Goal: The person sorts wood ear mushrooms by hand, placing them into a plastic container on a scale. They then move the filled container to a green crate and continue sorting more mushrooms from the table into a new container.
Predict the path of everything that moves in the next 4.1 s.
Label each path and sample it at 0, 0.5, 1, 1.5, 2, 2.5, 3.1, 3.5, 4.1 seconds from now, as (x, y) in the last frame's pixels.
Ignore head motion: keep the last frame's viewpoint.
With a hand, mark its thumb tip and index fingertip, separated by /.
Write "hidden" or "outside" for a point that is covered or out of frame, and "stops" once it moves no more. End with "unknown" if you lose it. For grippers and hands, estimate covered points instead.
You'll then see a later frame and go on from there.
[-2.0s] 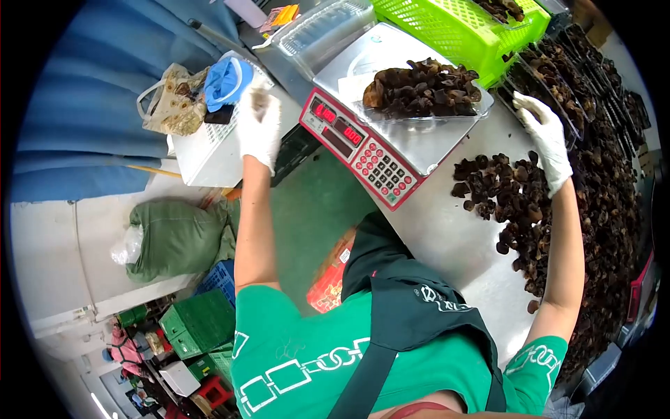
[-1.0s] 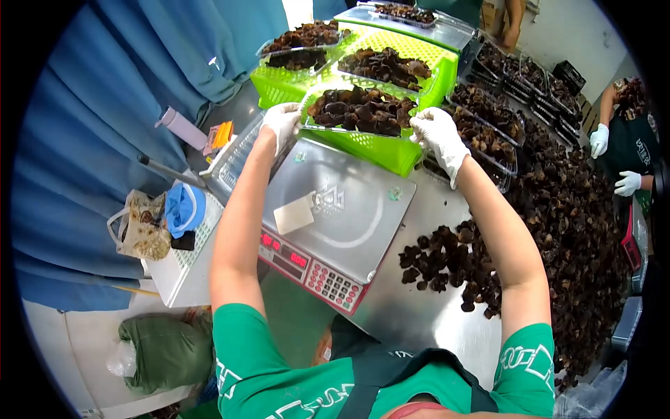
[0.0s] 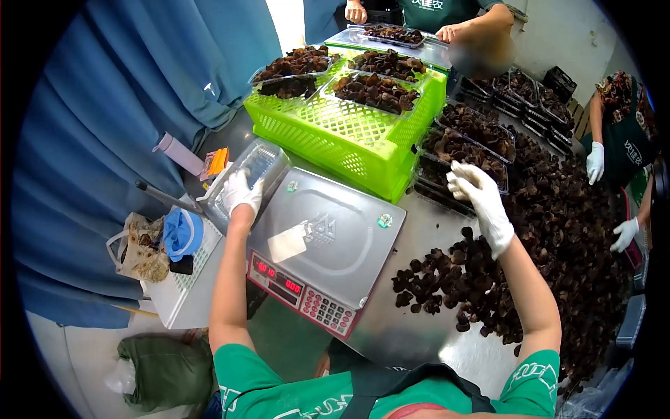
clear plastic tray: (249, 178) (248, 149) (331, 236) stops
handful of wood ear mushrooms: hidden hidden hidden hidden (455, 311) (456, 306) (454, 322) (463, 334) (458, 347)
left hand: (255, 179)/(245, 169) (237, 175)/(236, 171) (369, 314)/(374, 298) (483, 267)/(491, 226) (446, 349)/(461, 324) (453, 350)/(460, 331) (456, 315)/(459, 292) (448, 345)/(460, 329) (428, 378)/(444, 336)
right hand: (457, 177)/(451, 166) (503, 303)/(501, 291) (469, 369)/(471, 360) (494, 259)/(502, 239) (469, 341)/(465, 330) (468, 315)/(469, 299) (465, 304)/(462, 285) (484, 337)/(480, 336) (465, 375)/(486, 349)

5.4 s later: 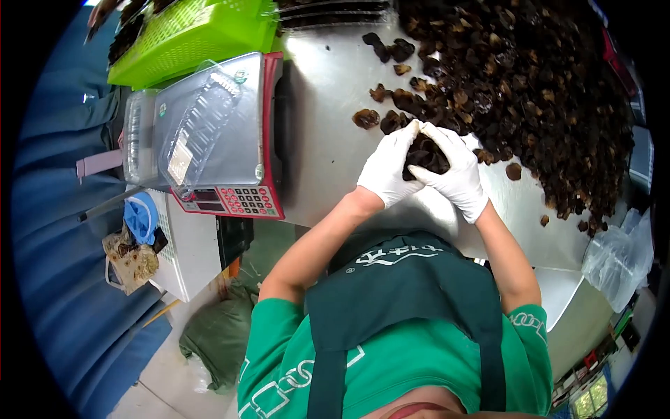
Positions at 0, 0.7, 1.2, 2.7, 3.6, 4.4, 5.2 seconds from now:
clear plastic tray: (202, 126) (202, 126) (202, 126) (199, 130) (204, 128) outside outside
clear plastic tray: hidden (127, 147) (127, 147) (127, 147) (127, 147) (127, 147) (136, 135)
handful of wood ear mushrooms: (425, 155) (186, 134) (178, 139) (182, 131) (190, 128) outside outside
left hand: (422, 172)/(415, 123) (209, 147)/(170, 117) (169, 174)/(136, 158) (215, 120)/(219, 105) (181, 179)/(181, 172) (144, 20)/(147, 18) (147, 136)/(148, 132)
right hand: (415, 168)/(424, 125) (195, 136)/(174, 111) (189, 96)/(175, 69) (238, 101)/(231, 91) (251, 76)/(255, 69) outside outside

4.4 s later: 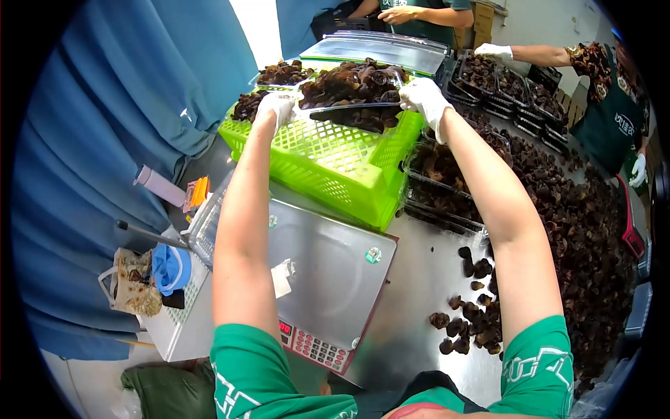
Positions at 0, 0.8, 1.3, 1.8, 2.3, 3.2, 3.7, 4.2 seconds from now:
clear plastic tray: (209, 220) (225, 214) (228, 193) (312, 285) stops
left hand: (289, 106)/(293, 106) (232, 220)/(233, 216) (215, 218)/(215, 209) (388, 370)/(404, 355) (498, 347)/(521, 309) (458, 354)/(469, 342) (522, 333)/(542, 317) (517, 338)/(537, 324)
right hand: (397, 91)/(397, 96) (508, 248)/(501, 238) (521, 354)/(519, 343) (475, 394)/(478, 383) (519, 339)/(535, 320) (470, 368)/(471, 356) (531, 329)/(543, 313) (522, 344)/(535, 330)

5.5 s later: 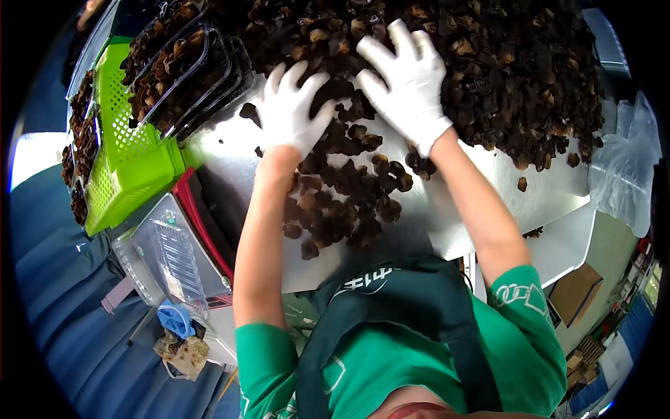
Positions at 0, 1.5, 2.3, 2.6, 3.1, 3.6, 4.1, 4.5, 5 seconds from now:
handful of wood ear mushrooms: (340, 199) (303, 196) (331, 224) (344, 219) (344, 231) (351, 226) (356, 230) (360, 228) (333, 223)
left hand: (328, 103)/(324, 74) (303, 234)/(289, 208) (331, 269)/(276, 252) (365, 262)/(324, 236) (370, 260)/(334, 227) (365, 255)/(330, 213) (366, 259)/(319, 224) (363, 247)/(347, 220) (337, 238)/(298, 206)
right hand: (364, 73)/(366, 45) (309, 240)/(298, 218) (370, 259)/(366, 224) (367, 251)/(367, 208) (348, 238)/(333, 213) (350, 237)/(339, 205) (361, 256)/(368, 199) (354, 255)/(349, 218) (315, 238)/(304, 204)

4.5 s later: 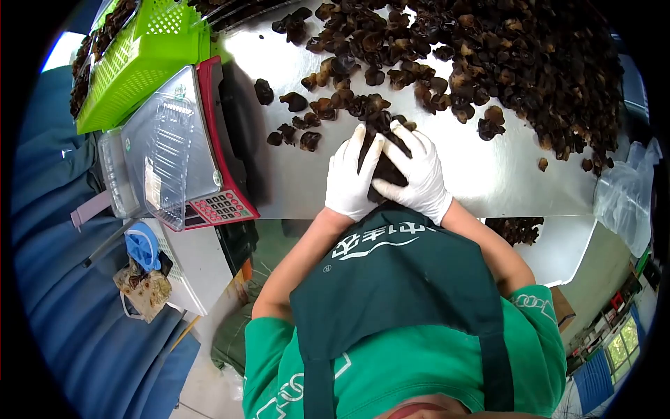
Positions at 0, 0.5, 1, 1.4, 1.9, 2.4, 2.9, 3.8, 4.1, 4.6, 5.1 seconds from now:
handful of wood ear mushrooms: (385, 155) (371, 126) (159, 154) (173, 154) (173, 149) (173, 149) (173, 149) (173, 149) (173, 149) (173, 149) (166, 154)
small clump of wood ear mushrooms: hidden hidden hidden hidden hidden (376, 141) (374, 125) (151, 173) (165, 167) stops
left hand: (382, 179)/(380, 135) (369, 146)/(346, 85) (180, 160)/(126, 152) (189, 175)/(143, 160) (165, 224)/(130, 219) (299, 180)/(283, 157) (366, 150)/(352, 108) (155, 182)/(132, 172) (157, 202)/(129, 190) (156, 258)/(141, 258) (171, 214)/(167, 207)
right hand: (374, 180)/(381, 135) (350, 133)/(351, 88) (149, 175)/(134, 157) (171, 159)/(144, 145) (272, 50)/(255, 45) (409, 156)/(398, 126) (385, 145)/(380, 103) (149, 174)/(136, 171) (150, 145)/(126, 150) (223, 48)/(205, 42) (200, 93)/(202, 86)

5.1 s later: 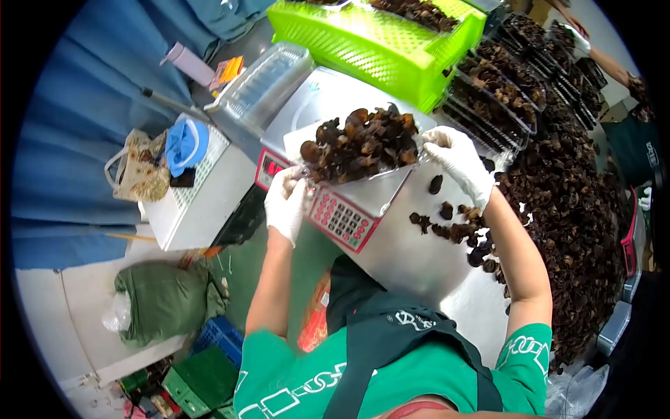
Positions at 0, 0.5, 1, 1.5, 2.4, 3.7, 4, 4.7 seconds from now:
clear plastic tray: (359, 148) (388, 48) (410, 19) (421, 13) stops
clear plastic tray: (262, 84) (262, 84) (262, 84) (269, 77) (361, 145) stops
handful of wood ear mushrooms: (359, 144) (389, 44) (410, 16) (423, 11) stops
small clump of wood ear mushrooms: (351, 145) (384, 41) (407, 13) (415, 9) hidden hidden hidden hidden
left hand: (301, 179)/(299, 167) (319, 55)/(321, 50) (340, 15)/(337, 12) (271, 84)/(267, 90) (414, 245)/(426, 231) (464, 277)/(483, 256) (445, 266)/(460, 246) (491, 232)/(504, 215)
right hand: (425, 147)/(425, 142) (446, 68)/(447, 73) (450, 42)/(448, 43) (482, 152)/(476, 142) (473, 321)/(477, 312) (484, 279)/(485, 262) (530, 243)/(532, 232) (522, 283)/(522, 271)

